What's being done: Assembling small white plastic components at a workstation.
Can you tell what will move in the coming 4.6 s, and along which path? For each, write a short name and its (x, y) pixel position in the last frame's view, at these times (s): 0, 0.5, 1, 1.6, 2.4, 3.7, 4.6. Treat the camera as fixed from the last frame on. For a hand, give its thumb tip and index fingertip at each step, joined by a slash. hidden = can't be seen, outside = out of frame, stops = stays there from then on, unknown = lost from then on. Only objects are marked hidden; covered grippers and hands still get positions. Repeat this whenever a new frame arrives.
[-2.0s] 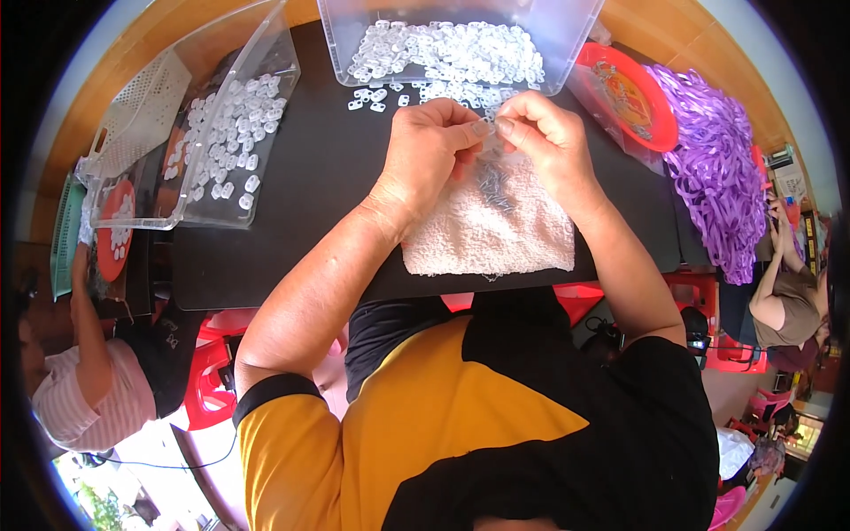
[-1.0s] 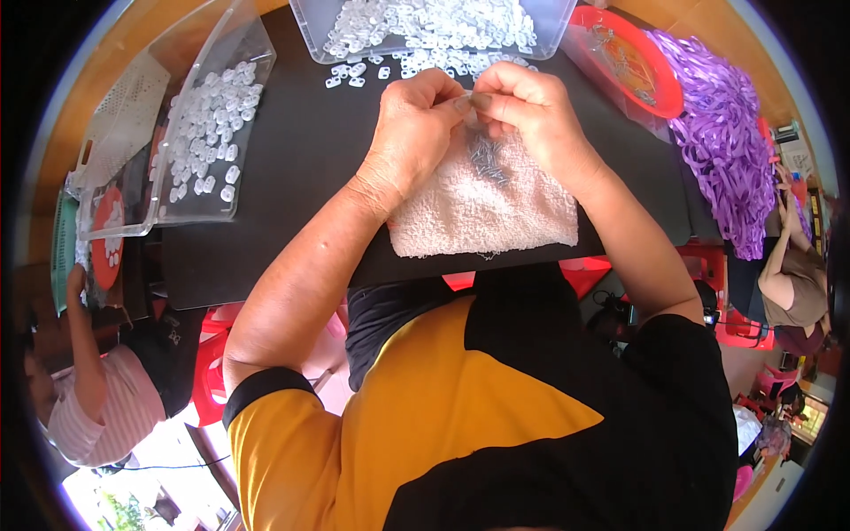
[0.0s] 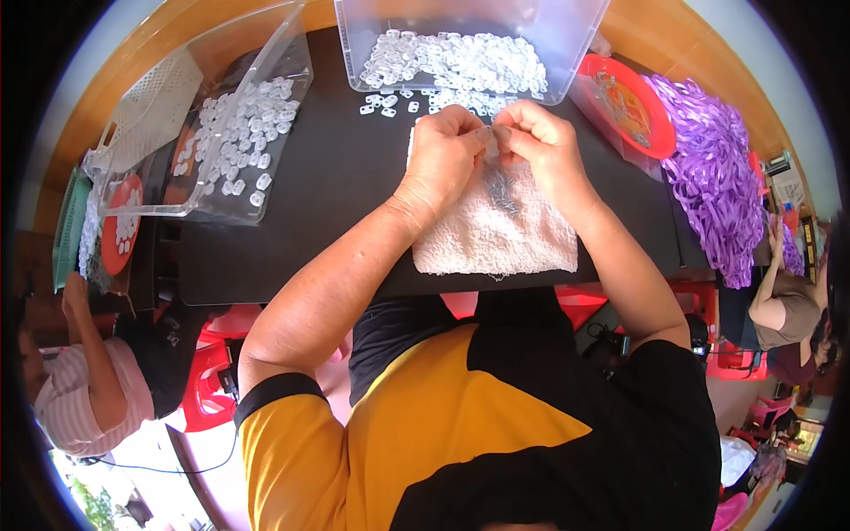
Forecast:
left hand: (486, 131)/(483, 139) (495, 140)/(490, 145) (502, 145)/(495, 148) (504, 144)/(495, 146) (501, 144)/(495, 146) stops
right hand: (498, 130)/(496, 131) (490, 50)/(498, 39) (412, 35)/(424, 27) (426, 62)/(421, 53) (452, 77)/(447, 69) (516, 126)/(514, 120) (551, 169)/(538, 160)

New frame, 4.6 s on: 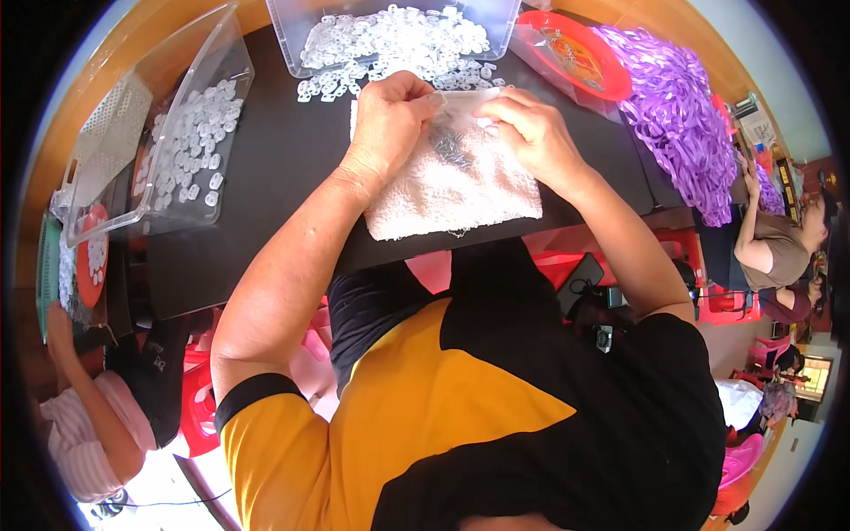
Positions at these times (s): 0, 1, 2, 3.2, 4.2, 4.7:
small white plastic piece: hidden hidden (472, 67) (440, 67) (451, 67) (452, 70)
left hand: (438, 100)/(435, 106) (440, 101)/(435, 108) (432, 87)/(432, 95) (425, 76)/(424, 85) (431, 78)/(429, 91) (439, 80)/(434, 94)
right hand: (501, 121)/(485, 114) (503, 130)/(478, 118) (476, 72)/(476, 79) (445, 60)/(439, 77) (456, 61)/(449, 77) (455, 61)/(453, 82)

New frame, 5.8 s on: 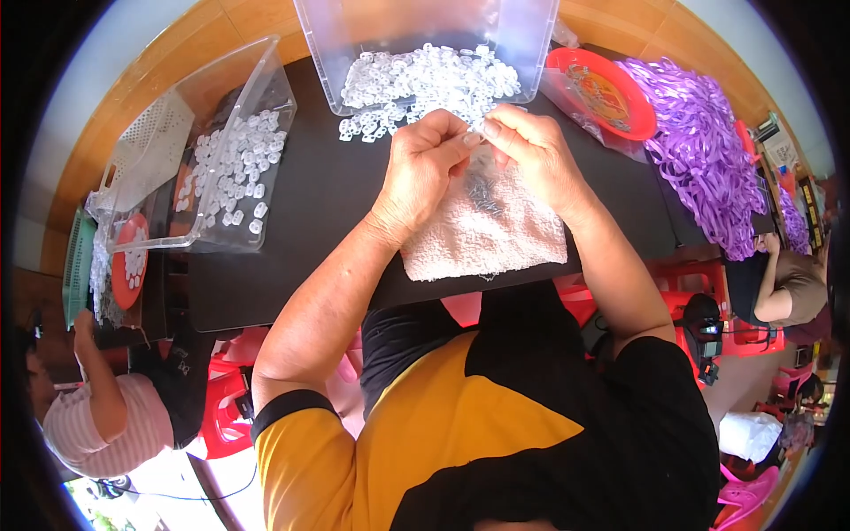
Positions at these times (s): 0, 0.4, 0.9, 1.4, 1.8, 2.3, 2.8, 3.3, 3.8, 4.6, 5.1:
small white plastic piece: (478, 127) (473, 134) (573, 148) (578, 158) (579, 159) (539, 147) (484, 142) (480, 153) (436, 110) hidden hidden
left hand: (475, 135)/(469, 148) (472, 139)/(469, 152) (480, 140)/(479, 149) (481, 154)/(480, 160) (478, 151)/(479, 158) (495, 165)/(496, 148) (489, 162)/(484, 139) (493, 167)/(480, 146) (440, 112)/(426, 103) (437, 186)/(431, 161) (452, 209)/(449, 190)
right hand: (485, 124)/(493, 145) (481, 132)/(489, 156) (572, 148)/(584, 154) (579, 159)/(591, 160) (580, 161)/(589, 160) (542, 145)/(549, 161) (486, 136)/(506, 159) (493, 145)/(497, 164) (491, 137)/(492, 159) (489, 133)/(493, 130) (482, 143)/(488, 140)

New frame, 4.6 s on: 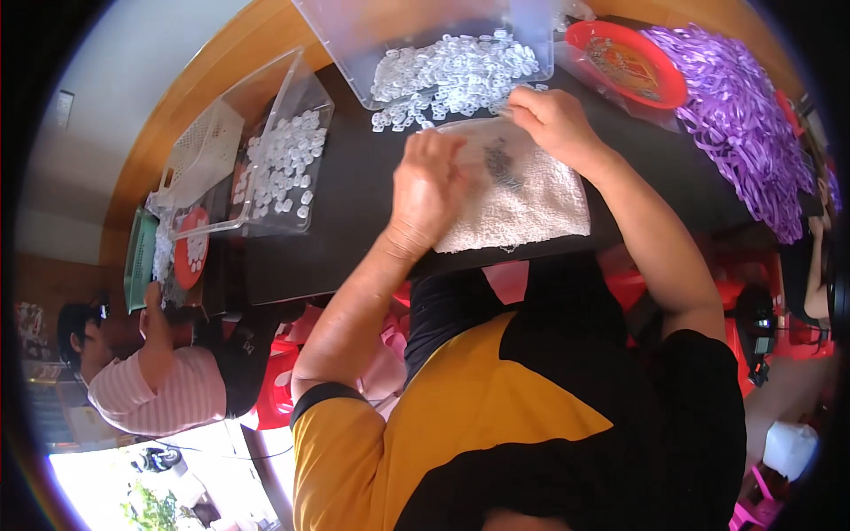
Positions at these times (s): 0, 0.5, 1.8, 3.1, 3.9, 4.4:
pale pink towel: (507, 187) (514, 196) (486, 207) (476, 215) stops
left hand: (462, 164)/(454, 142) (479, 185)/(474, 167) (431, 197)/(444, 183) unknown
right hand: (511, 110)/(515, 107) (504, 120)/(511, 118) (508, 151)/(515, 147) (510, 150)/(514, 147) (503, 153)/(502, 149) (499, 151)/(502, 148)

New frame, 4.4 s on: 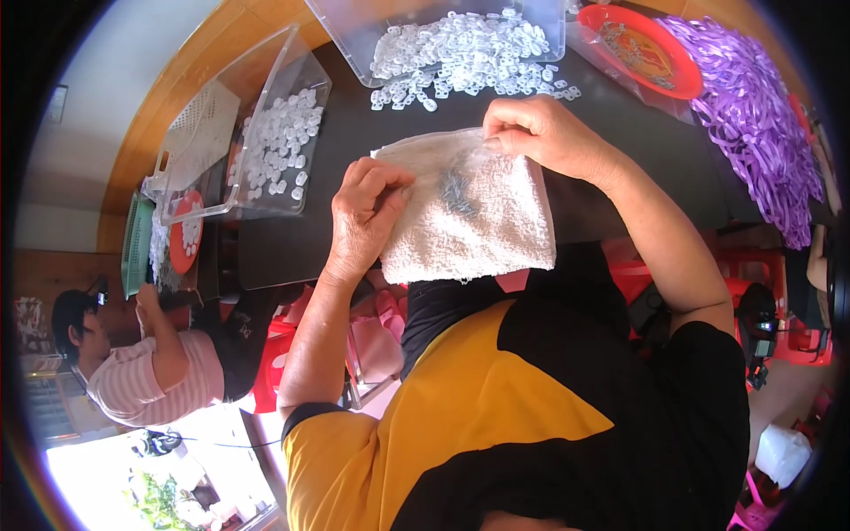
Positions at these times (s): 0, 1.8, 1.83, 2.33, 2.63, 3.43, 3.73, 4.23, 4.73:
small white plastic piece: hidden hidden hidden hidden hidden (480, 71) (458, 95) (464, 113) (459, 98)
left hand: (402, 196)/(407, 181) (421, 157)/(422, 152) (421, 157)/(422, 152) (445, 96)/(445, 103) (454, 102)/(454, 105) (450, 96)/(453, 100) (443, 90)/(463, 108) (454, 106)/(465, 117) (442, 93)/(459, 102)
right hand: (497, 141)/(501, 137) (491, 143)/(499, 140) (491, 142)/(498, 139) (530, 156)/(532, 150) (511, 91)/(517, 89) (486, 65)/(478, 62) (464, 89)/(460, 84) (469, 105)/(465, 100) (472, 93)/(464, 86)

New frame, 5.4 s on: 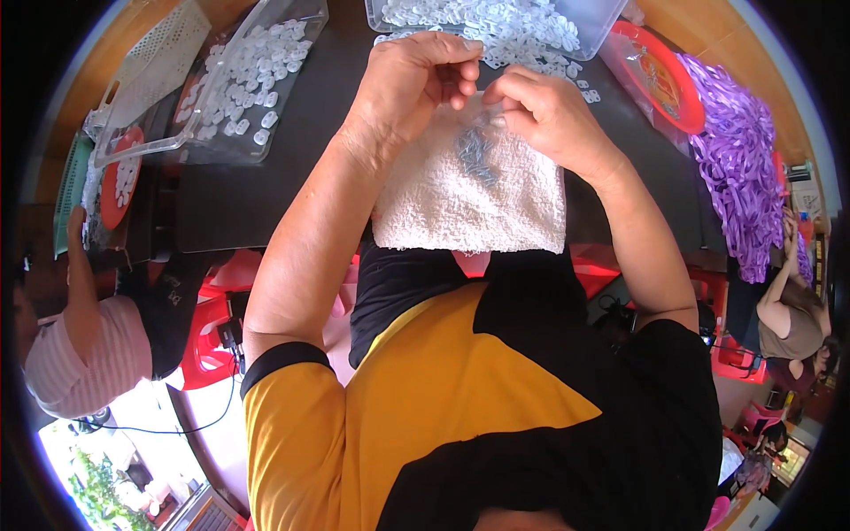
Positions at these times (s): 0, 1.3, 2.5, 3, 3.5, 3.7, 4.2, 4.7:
small white plastic piece: (479, 49) (499, 81) (509, 80) (508, 82) (503, 85) (508, 77) (498, 77) (502, 82)
left hand: (464, 40)/(477, 53) (486, 70)/(487, 73) (496, 77)/(495, 76) (500, 78)/(498, 80) (499, 78)/(496, 79) (498, 74)/(496, 78) (491, 73)/(490, 80) (497, 80)/(493, 86)
right hand: (511, 110)/(501, 101) (512, 88)/(511, 80) (522, 80)/(511, 69) (520, 83)/(514, 72) (511, 84)/(504, 75) (522, 76)/(518, 67) (516, 78)/(514, 73) (511, 82)/(513, 89)

